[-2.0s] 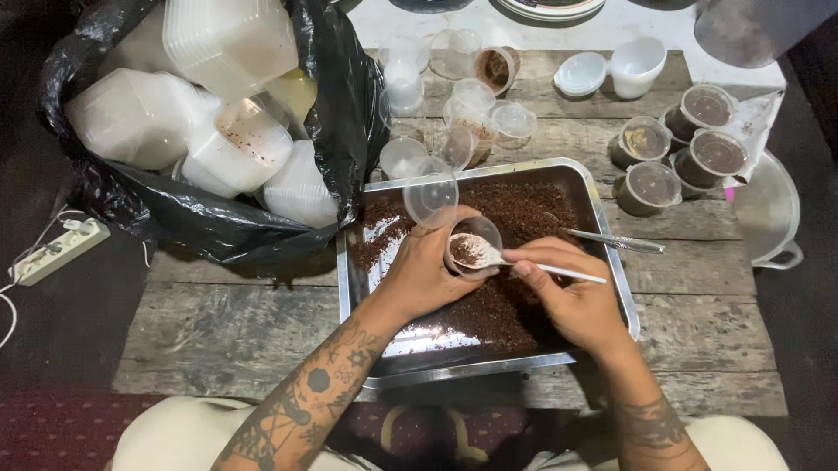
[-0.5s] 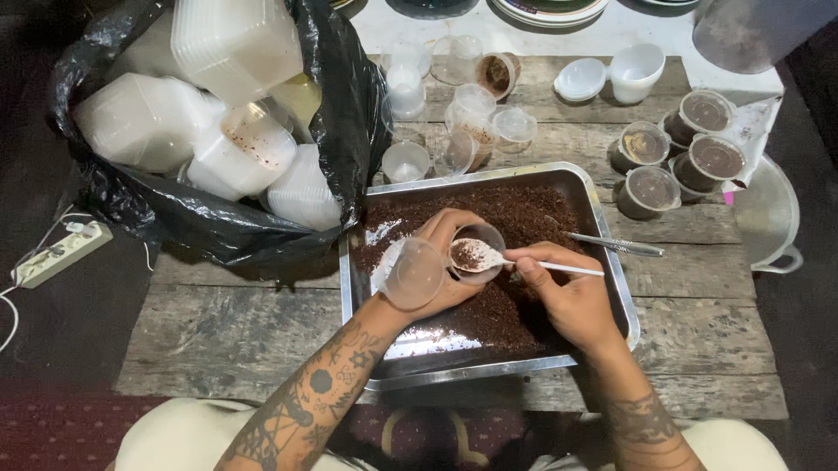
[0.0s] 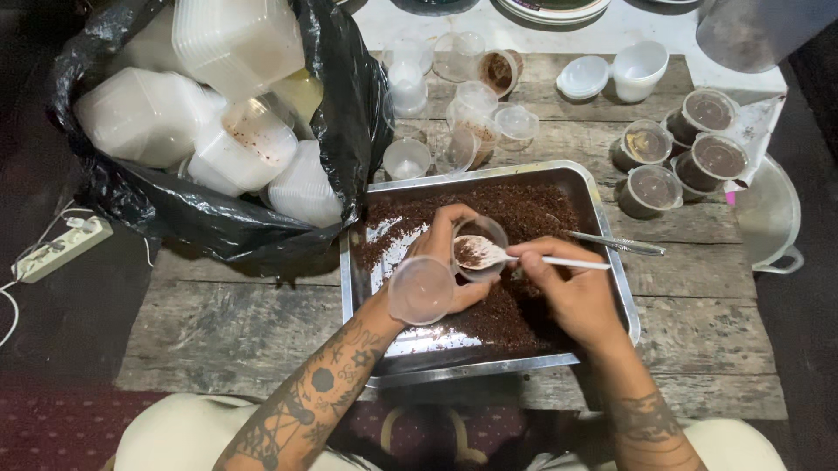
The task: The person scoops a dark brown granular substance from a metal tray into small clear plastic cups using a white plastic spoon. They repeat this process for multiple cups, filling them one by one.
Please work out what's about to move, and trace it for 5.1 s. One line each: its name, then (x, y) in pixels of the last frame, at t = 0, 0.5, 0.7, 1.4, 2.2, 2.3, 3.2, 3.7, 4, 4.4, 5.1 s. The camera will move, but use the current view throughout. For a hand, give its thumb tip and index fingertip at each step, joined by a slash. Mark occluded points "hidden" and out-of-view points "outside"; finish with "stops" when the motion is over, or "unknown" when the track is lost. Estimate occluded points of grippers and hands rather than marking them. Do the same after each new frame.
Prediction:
white plastic spoon: (528, 259) (536, 255) (525, 257) (544, 250) (543, 256) (535, 257) (525, 266) (539, 260) (535, 258) (528, 263) (536, 267)
left hand: (497, 283)/(482, 215) (489, 274)/(477, 211) (476, 277)/(470, 214) (487, 278)/(484, 204) (484, 270)/(485, 208) (490, 271)/(486, 211) (497, 275)/(478, 214) (487, 275)/(486, 214) (489, 274)/(480, 208) (478, 274)/(486, 209) (495, 277)/(477, 212)
right hand: (519, 255)/(508, 251) (539, 250)/(525, 246) (520, 255)/(509, 251) (541, 244)/(529, 240) (535, 254)/(527, 244) (527, 256)/(519, 244) (514, 266)/(509, 257) (529, 254)/(523, 248) (524, 256)/(517, 248) (517, 260)/(511, 252) (523, 264)/(515, 259)

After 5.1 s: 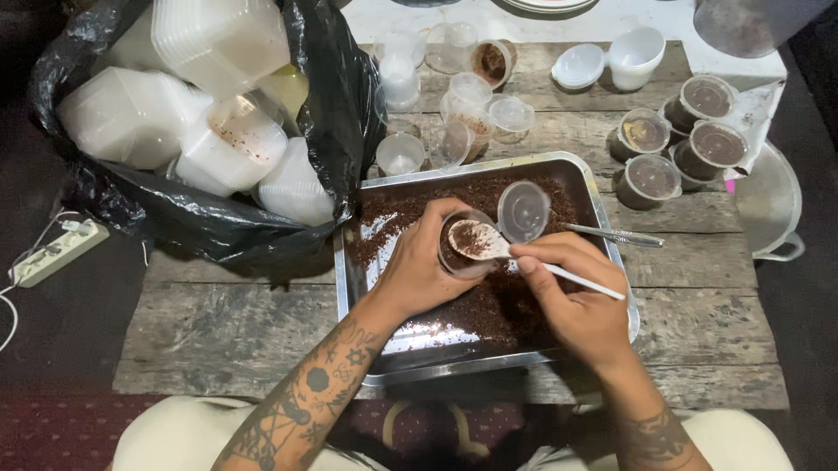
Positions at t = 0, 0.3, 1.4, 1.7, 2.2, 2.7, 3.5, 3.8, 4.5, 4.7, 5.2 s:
white plastic spoon: (533, 262) (526, 267) (523, 260) (526, 258) (516, 265) (523, 257) (532, 256) (534, 254) (524, 257) (529, 253) (526, 249)
left hand: (492, 273)/(472, 207) (489, 270)/(478, 206) (472, 266)/(466, 196) (480, 264)/(474, 202) (480, 272)/(476, 211) (489, 268)/(476, 206) (484, 268)/(480, 214) stops
right hand: (519, 260)/(512, 254) (512, 266)/(505, 260) (515, 258)/(505, 250) (520, 254)/(509, 249) (503, 264)/(496, 257) (512, 255)/(502, 247) (522, 253)/(513, 248) (533, 249)/(521, 247) (510, 257)/(504, 250) (523, 251)/(513, 245) (519, 247)/(510, 240)

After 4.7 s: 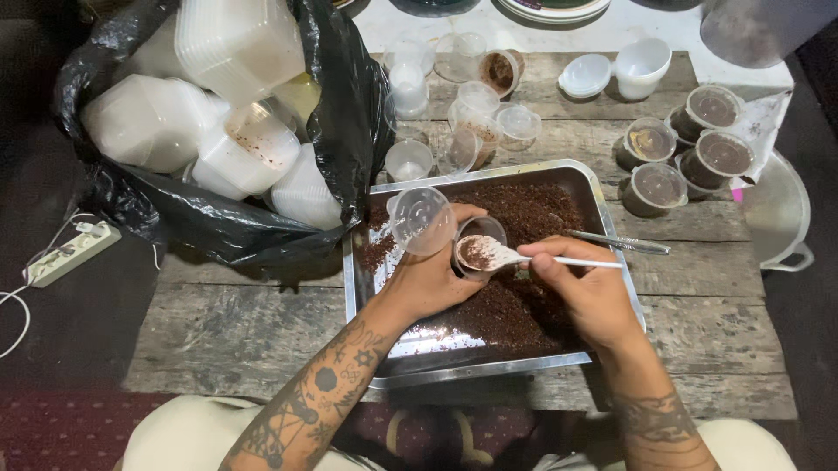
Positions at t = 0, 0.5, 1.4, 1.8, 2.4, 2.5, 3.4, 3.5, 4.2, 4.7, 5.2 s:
left hand: (485, 273)/(484, 214) (488, 274)/(485, 209) (496, 282)/(488, 218) (494, 279)/(478, 221) (498, 289)/(485, 231) (495, 289)/(484, 229) (479, 276)/(476, 216) (480, 272)/(471, 214) (490, 276)/(476, 217) (488, 266)/(482, 217) (487, 274)/(479, 214)
right hand: (531, 256)/(521, 251) (527, 252)/(518, 246) (531, 246)/(515, 245) (521, 248)/(508, 246) (520, 248)/(506, 249) (531, 246)/(513, 246) (534, 244)/(518, 243) (525, 249)/(510, 250) (518, 256)/(505, 252) (530, 255)/(514, 255) (517, 258)/(503, 256)

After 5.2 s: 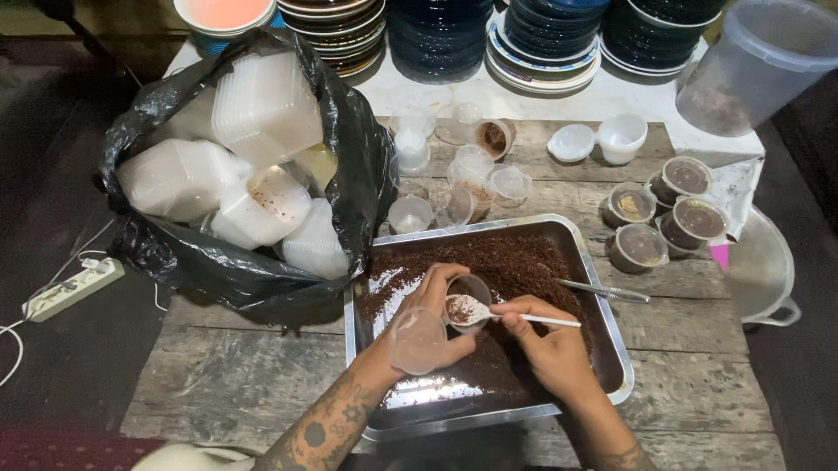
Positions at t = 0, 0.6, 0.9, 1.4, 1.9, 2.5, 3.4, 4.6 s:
small clear plastic cup with hinged lid: (466, 302) (445, 280) (434, 271) (433, 271) (440, 274) (465, 295) (463, 309) (464, 311)
white plastic spoon: (511, 315) (587, 293) (612, 317) (564, 305) (543, 307) (575, 301) (520, 314) (514, 314)
left hand: (477, 331)/(468, 272) (464, 306)/(441, 254) (455, 290)/(424, 244) (457, 292)/(423, 246) (460, 297)/(432, 249) (478, 326)/(466, 267) (478, 344)/(474, 278) (483, 339)/(459, 282)
right hand: (505, 315)/(492, 312) (584, 286)/(575, 297) (602, 318)/(607, 321) (555, 294)/(550, 307) (534, 301)/(531, 310) (583, 297)/(564, 296) (528, 310)/(510, 309) (513, 315)/(502, 312)

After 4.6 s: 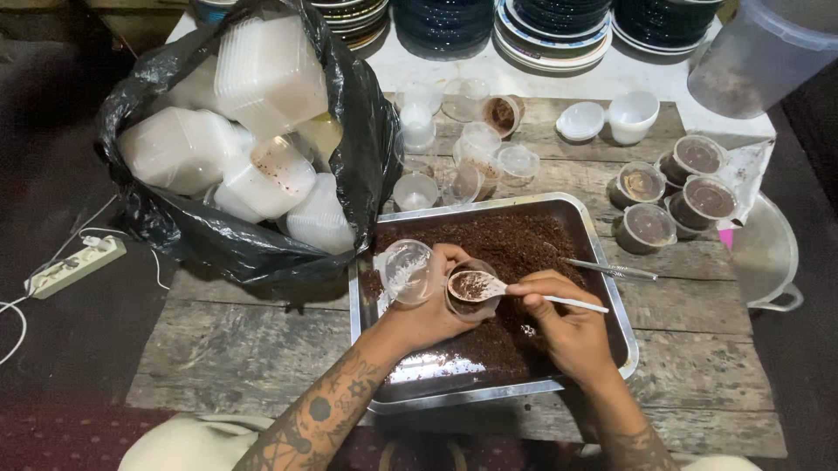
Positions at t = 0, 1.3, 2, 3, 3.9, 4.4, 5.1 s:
small clear plastic cup with hinged lid: (473, 289) (472, 292) (476, 288) (468, 285) (458, 270) (470, 278) (470, 283)
white plastic spoon: (524, 293) (518, 299) (522, 299) (527, 289) (563, 276) (545, 289) (519, 299)
left hand: (491, 317)/(469, 260) (491, 324)/(473, 265) (491, 316)/(488, 258) (485, 315)/(476, 261) (473, 290)/(465, 241) (500, 314)/(477, 252) (495, 320)/(478, 256)
right hand: (522, 294)/(511, 291) (510, 303)/(501, 297) (514, 301)/(503, 296) (525, 285)/(513, 285) (547, 268)/(540, 276) (545, 290)/(532, 286) (512, 296)/(502, 294)

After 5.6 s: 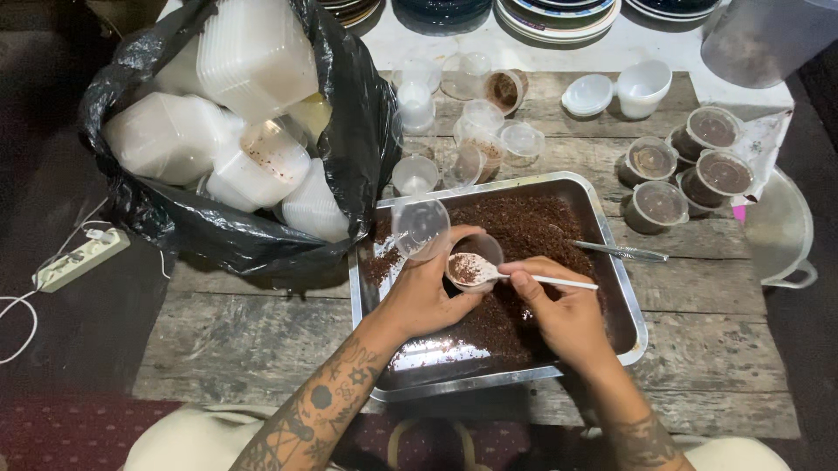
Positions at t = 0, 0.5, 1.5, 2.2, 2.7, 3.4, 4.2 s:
left hand: (484, 293)/(484, 231) (494, 296)/(478, 238) (483, 291)/(466, 217) (488, 292)/(478, 234) (481, 301)/(465, 243) (488, 300)/(463, 233) (480, 302)/(474, 233)
right hand: (512, 276)/(501, 270) (529, 268)/(512, 267) (510, 276)/(499, 274) (519, 276)/(507, 270) (504, 280)/(497, 277) (521, 275)/(506, 272) (506, 283)/(495, 280)

